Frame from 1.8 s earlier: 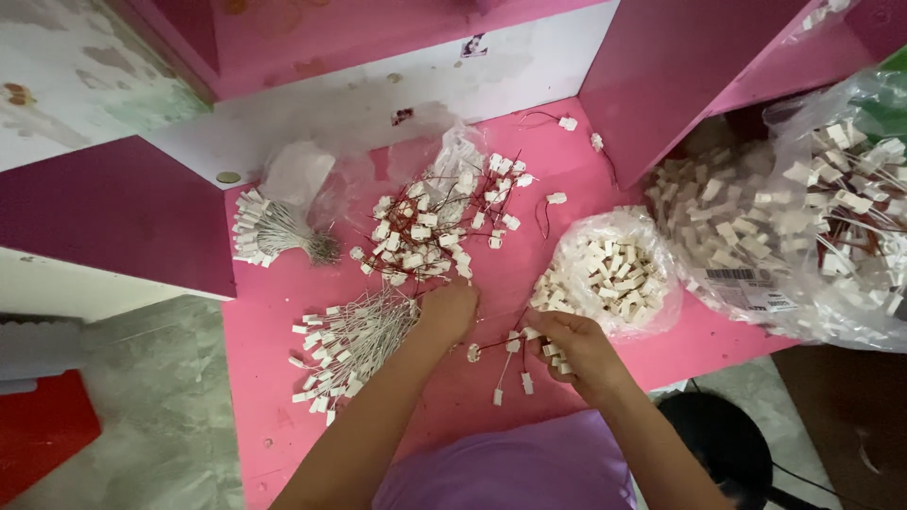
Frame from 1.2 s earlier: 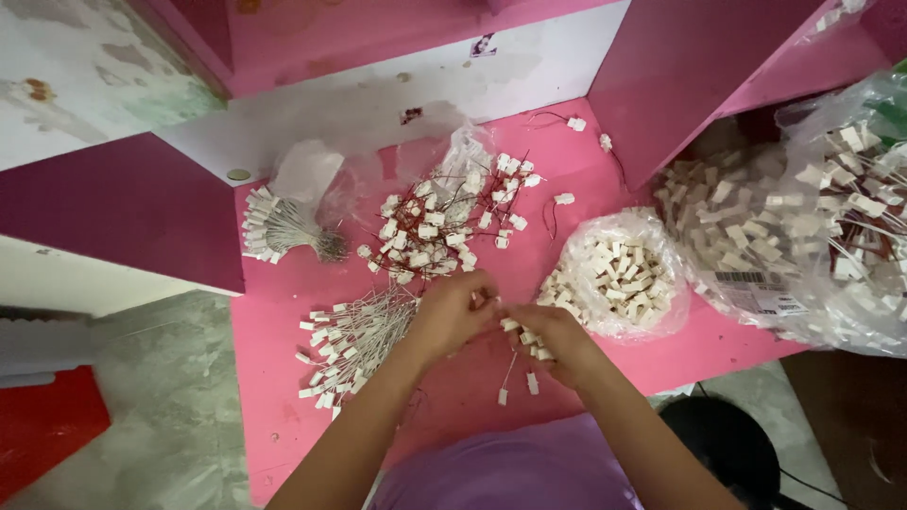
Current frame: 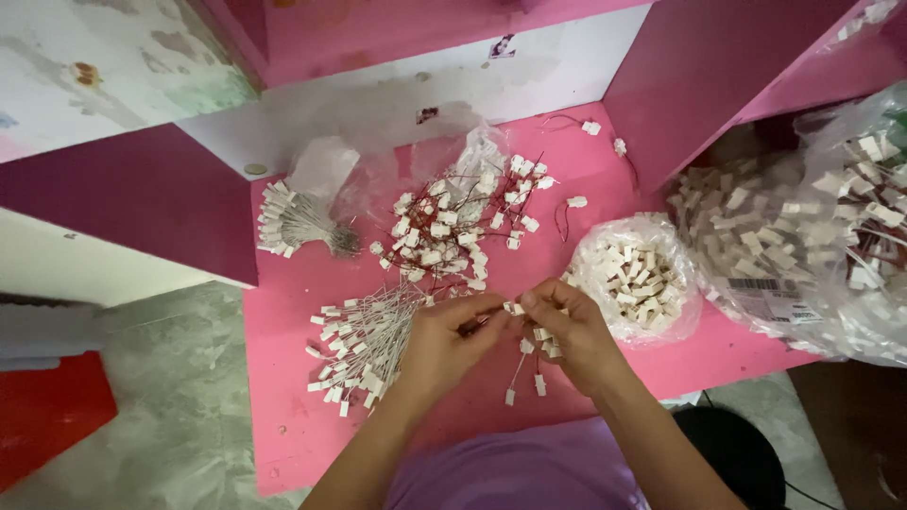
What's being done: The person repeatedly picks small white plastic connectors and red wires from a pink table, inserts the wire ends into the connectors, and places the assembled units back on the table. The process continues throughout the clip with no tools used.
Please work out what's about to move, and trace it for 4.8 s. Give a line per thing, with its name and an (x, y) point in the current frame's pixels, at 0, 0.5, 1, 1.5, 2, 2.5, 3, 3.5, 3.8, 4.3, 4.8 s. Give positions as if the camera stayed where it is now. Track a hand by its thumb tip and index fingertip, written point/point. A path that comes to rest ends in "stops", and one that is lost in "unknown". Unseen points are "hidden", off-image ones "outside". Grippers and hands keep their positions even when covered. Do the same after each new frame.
handful of white connectors: (547, 343) (548, 344) (538, 348) (538, 347) (542, 353) (559, 346) (544, 363) (503, 369) (511, 361) (522, 361) (513, 376)
red wire with white plug: (479, 323) (483, 326) (478, 334) (472, 326) (479, 336) (480, 329) (488, 386) (469, 395) (454, 399) (485, 417) (478, 429)
white wire with white plug: hidden hidden hidden hidden hidden hidden (461, 330) (465, 326) (459, 319) (462, 308) (455, 327)
small white connector housing: (514, 307) (515, 312) (507, 320) (504, 312) (511, 320) (536, 314) (521, 348) (479, 362) (488, 350) (505, 351) (500, 374)
left hand: (500, 320)/(500, 299) (506, 325)/(503, 306) (498, 333)/(498, 314) (498, 325)/(496, 306) (506, 330)/(503, 312) (417, 297)/(421, 292) (463, 329)/(454, 335) (459, 322)/(462, 334) (445, 312)/(453, 322) (462, 323)/(477, 325) (434, 279)/(452, 275)
right hand: (531, 294)/(527, 307) (530, 299)/(528, 311) (519, 309)/(521, 321) (523, 300)/(517, 310) (526, 306)/(521, 319) (541, 303)/(530, 311) (523, 322)/(517, 328) (467, 343)/(469, 340) (480, 331)/(470, 338) (491, 327)/(481, 334) (483, 347)/(477, 355)

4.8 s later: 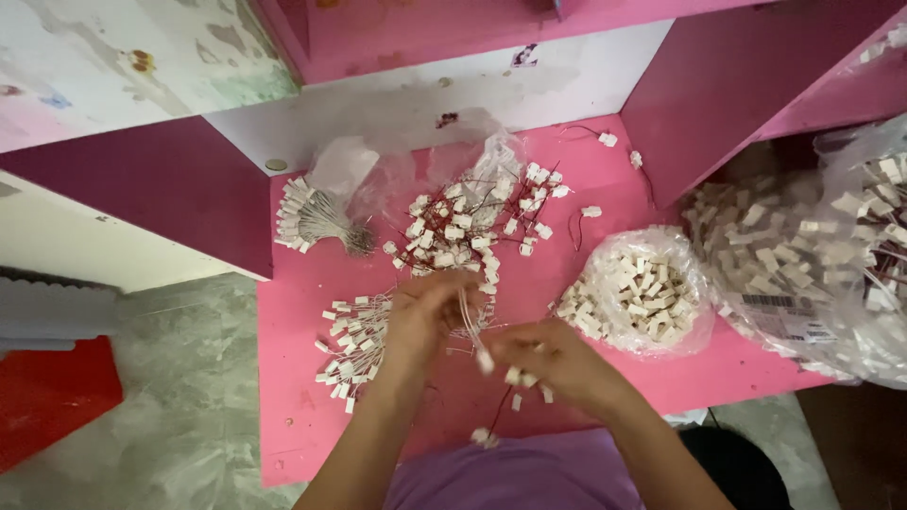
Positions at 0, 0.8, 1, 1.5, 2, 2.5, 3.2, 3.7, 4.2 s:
handful of white connectors: (526, 378) (567, 345) (564, 348) (564, 348) (572, 348) (571, 343) (570, 335) (582, 339) (582, 358)
red wire with white plug: (489, 429) (503, 391) (503, 391) (502, 389) (500, 386) hidden hidden (510, 331) (528, 364)
white wire with white plug: (471, 326) (507, 315) (511, 319) (458, 387) (458, 379) (461, 392) (459, 395) (511, 326) (516, 353)
small white connector housing: (513, 375) (545, 333) (542, 338) (539, 326) (546, 329) (533, 331) (526, 332) (561, 315) (562, 337)
left hand: (452, 278)/(470, 275) (513, 329)/(523, 335) (507, 331)/(518, 340) (502, 345)/(510, 369) (499, 338)/(505, 356) (511, 338)/(516, 358) (516, 336)/(515, 356) (504, 306)/(507, 320) (488, 306)/(487, 305)
right hand: (498, 347)/(491, 356) (539, 306)/(525, 307) (534, 309)/(525, 316) (549, 296)/(531, 314) (548, 308)/(536, 323) (538, 304)/(525, 311) (527, 312)/(518, 318) (564, 293)/(551, 313) (566, 310)/(558, 333)

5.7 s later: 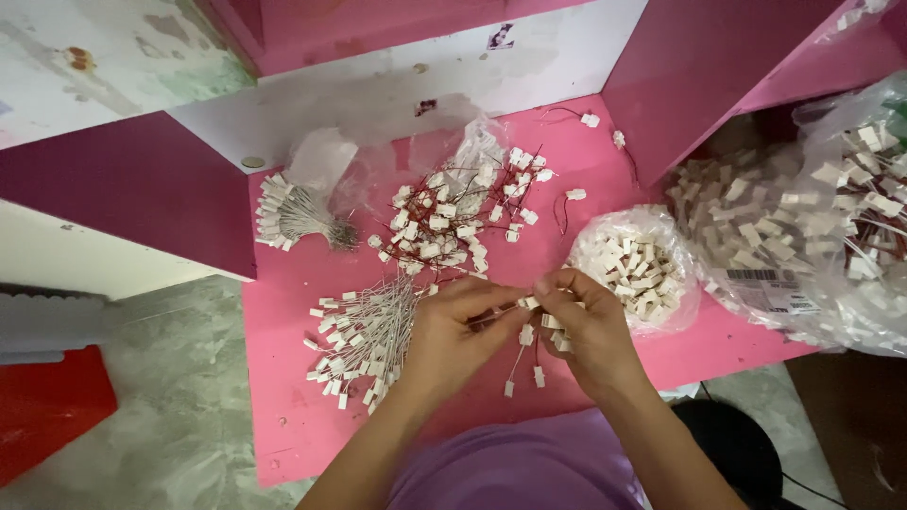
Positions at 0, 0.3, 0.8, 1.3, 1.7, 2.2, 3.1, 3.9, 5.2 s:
handful of white connectors: (557, 333) (556, 332) (546, 341) (565, 340) (556, 354) (536, 352) (545, 318) (548, 322) (552, 331)
red wire with white plug: (489, 316) (488, 319) (491, 329) (538, 371) stops
red wire with white plug: hidden hidden hidden hidden hidden (443, 281) (471, 296) (455, 359) (454, 376)
small white connector housing: hidden hidden hidden hidden hidden hidden hidden (537, 304) (523, 292)
left hand: (517, 316)/(517, 291) (520, 316)/(522, 290) (514, 323)/(517, 299) (399, 398)/(387, 398) (399, 367)/(386, 372) (446, 266)/(439, 275) (489, 300)/(495, 296) (494, 305)/(502, 308) (497, 324)/(490, 339)
right hand: (541, 285)/(538, 289) (539, 285)/(547, 295) (535, 298)/(539, 307) (555, 316)/(551, 318) (545, 308)/(533, 332) (521, 313)/(511, 326) (518, 279)/(505, 281) (531, 272)/(510, 280) (536, 275)/(521, 274)

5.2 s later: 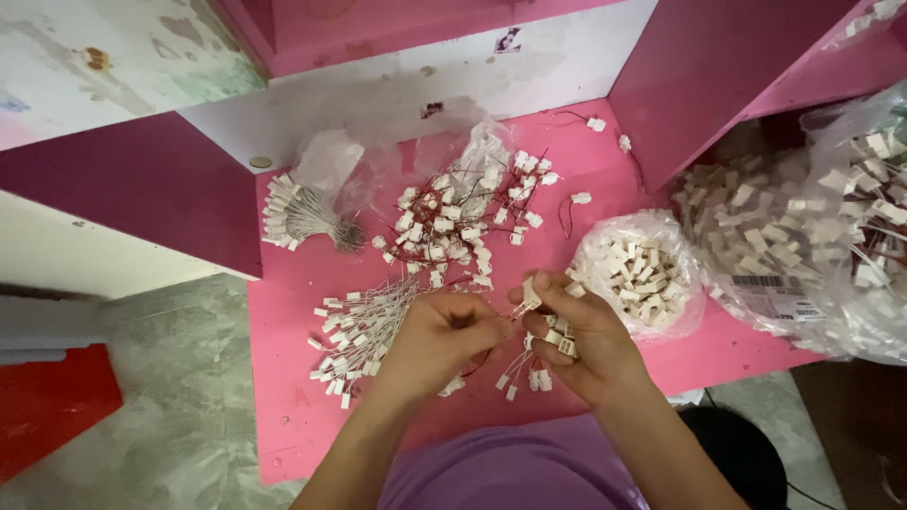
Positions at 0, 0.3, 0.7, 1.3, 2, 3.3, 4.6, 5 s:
handful of white connectors: (560, 336) (560, 332) (562, 331) (544, 337) (542, 341) (568, 343) stops
red wire with white plug: (461, 380) (465, 379) (469, 375) (483, 372) (484, 348) (504, 285) (496, 330) (482, 319)
small white connector housing: (531, 296) (531, 295) (532, 294) (520, 300) (520, 304) (541, 314) stops
left hand: (505, 328)/(498, 343) (504, 329)/(500, 342) (508, 324)/(504, 337) (512, 318)/(514, 324) (511, 316)/(515, 324) (518, 286)/(521, 284) (530, 321)/(529, 303) (428, 328)/(426, 320)
right hand: (545, 279)/(530, 279) (545, 274)/(546, 286) (548, 273)/(558, 289) (534, 282)/(520, 280) (535, 285)/(522, 284) (551, 304)/(541, 310) stops

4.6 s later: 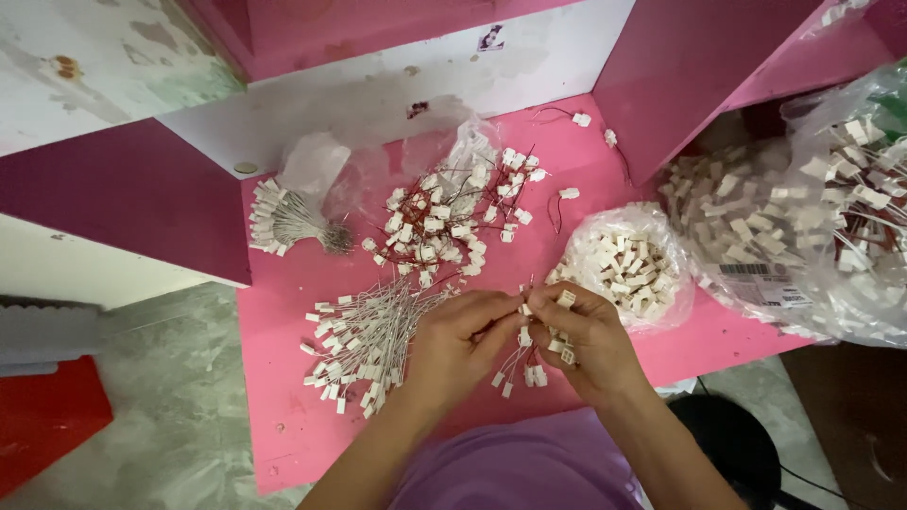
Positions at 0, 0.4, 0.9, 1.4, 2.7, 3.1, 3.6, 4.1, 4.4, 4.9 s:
handful of white connectors: (561, 344) (563, 343) (534, 368) (505, 389) (555, 332) (555, 334) (560, 343) (556, 319) (553, 318) (549, 360)
red wire with white plug: (485, 329) (471, 319) (477, 385) (435, 431) hidden hidden hidden hidden hidden (493, 373)
white wire with white plug: hidden (401, 395) (406, 401) (444, 346) (454, 369) (489, 324) (435, 375) (442, 377) (458, 374) (475, 371)
small white connector housing: (526, 307) (531, 309) (500, 353) (473, 389) (515, 313) (518, 321) (521, 320) (512, 322) (505, 323) (528, 356)
left hand: (518, 318)/(516, 301) (417, 330)/(416, 322) (412, 394)/(401, 408) (431, 347)/(442, 348) (481, 309)/(493, 305) (495, 326)/(504, 333) (488, 339)/(490, 353) (501, 335)/(502, 350) (490, 333)/(488, 346) (495, 299)/(491, 305)
right hand: (539, 297)/(534, 302) (539, 298)/(530, 301) (498, 331)/(496, 344) (464, 370)/(454, 372) (517, 301)/(502, 301) (517, 305)/(509, 301) (532, 298)/(518, 312) (512, 315)/(504, 314) (511, 310)/(503, 316) (528, 335)/(533, 362)

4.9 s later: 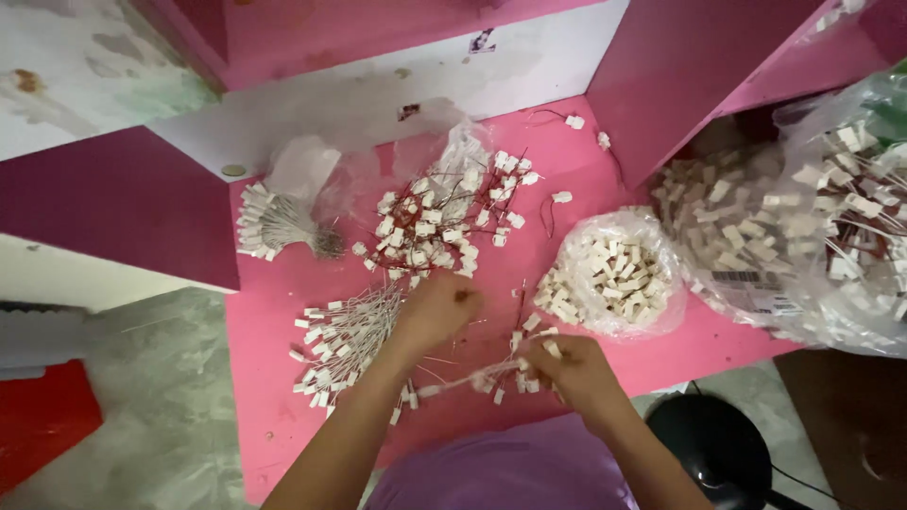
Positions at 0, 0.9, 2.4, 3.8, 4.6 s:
handful of white connectors: (543, 367) (555, 352) (571, 339) (559, 363) (531, 348)
red wire with white plug: (486, 380) (500, 333) (496, 329) (509, 391) (500, 393)
white wire with white plug: (468, 378) (507, 335) hidden (499, 368) (490, 374)
small white connector housing: (522, 363) (532, 330) (538, 317) (528, 321) (515, 329)
left hand: (489, 304)/(485, 310) (526, 303)/(526, 306) (525, 326)/(530, 307) (522, 309)/(527, 304) (512, 312)/(517, 307)
right hand: (522, 341)/(527, 368) (535, 315)/(530, 333) (545, 299)/(544, 309) (528, 326)/(521, 327) (501, 343)/(520, 333)

